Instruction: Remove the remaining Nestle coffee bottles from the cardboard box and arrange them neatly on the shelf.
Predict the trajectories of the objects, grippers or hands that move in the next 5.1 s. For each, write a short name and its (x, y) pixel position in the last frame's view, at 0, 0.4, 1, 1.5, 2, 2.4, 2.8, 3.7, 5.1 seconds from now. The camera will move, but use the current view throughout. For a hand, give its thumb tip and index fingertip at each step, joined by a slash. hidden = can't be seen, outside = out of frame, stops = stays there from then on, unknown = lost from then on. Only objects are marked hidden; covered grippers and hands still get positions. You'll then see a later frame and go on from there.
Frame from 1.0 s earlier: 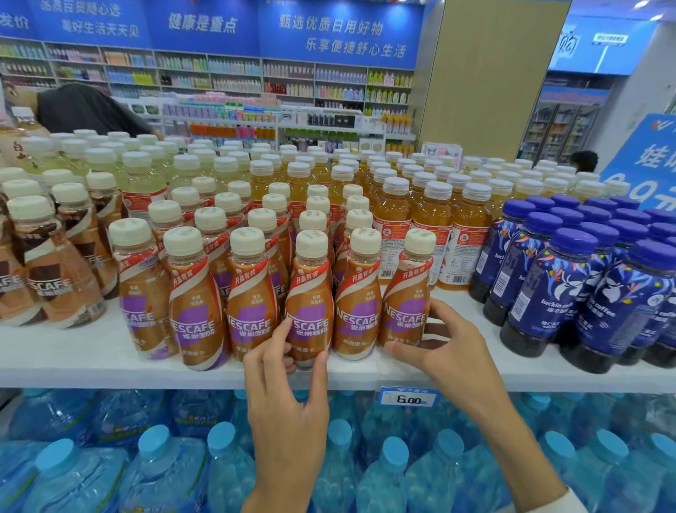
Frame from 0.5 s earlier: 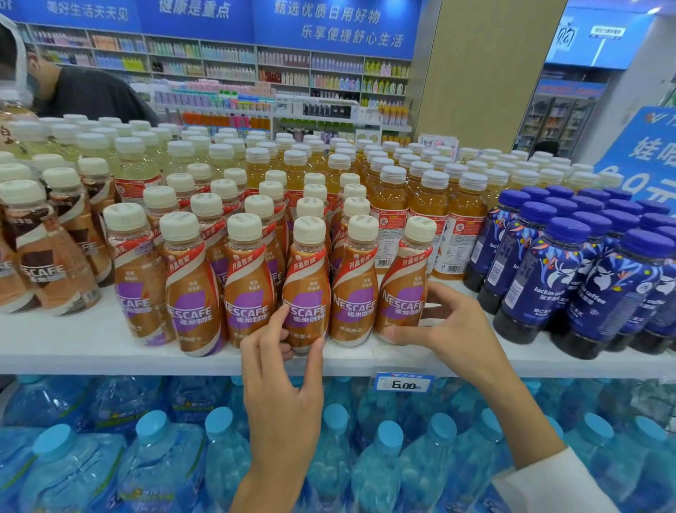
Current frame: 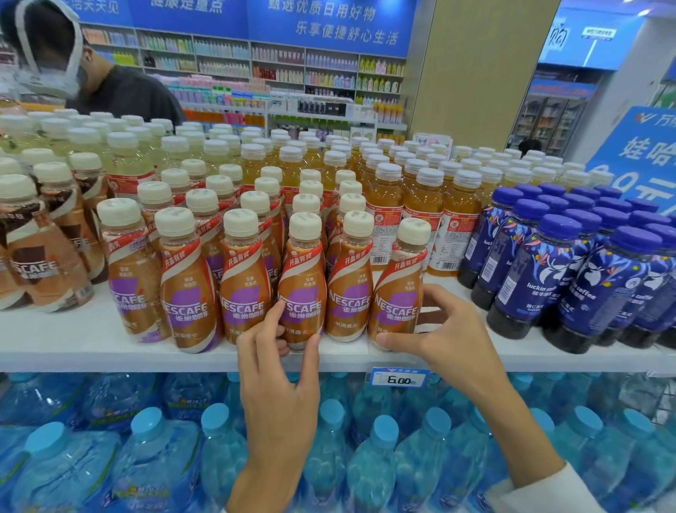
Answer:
Nescafe coffee bottle with purple label: (302, 282) (302, 283) (302, 283) (302, 283) (301, 283) (301, 283) (300, 283) (285, 278) (285, 278)
left hand: (316, 339)/(280, 302) (316, 340)/(280, 301) (312, 343)/(282, 302) (309, 341)/(282, 301) (308, 342)/(280, 302) (315, 345)/(281, 305) (321, 335)/(283, 301) (175, 332)/(140, 277) (180, 333)/(120, 281)
right hand: (378, 340)/(397, 296) (377, 338)/(395, 293) (409, 241)/(436, 204) (344, 228)/(348, 207) (348, 230)/(348, 207) (380, 290)/(421, 221) (375, 335)/(395, 292) (290, 360)/(326, 315) (165, 296)/(222, 241)

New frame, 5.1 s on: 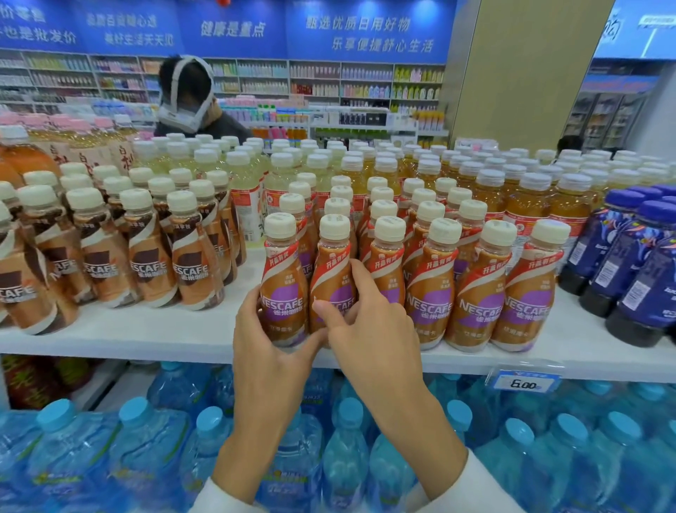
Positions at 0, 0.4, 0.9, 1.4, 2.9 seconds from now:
left hand: (334, 330)/(271, 283) (312, 324)/(277, 282) (314, 326)/(278, 282) (271, 273)/(265, 256) (271, 278)/(285, 262)
right hand: (316, 296)/(358, 247) (315, 312)/(358, 257) (310, 319)/(356, 267) (358, 317)/(409, 272) (376, 268)/(402, 238)

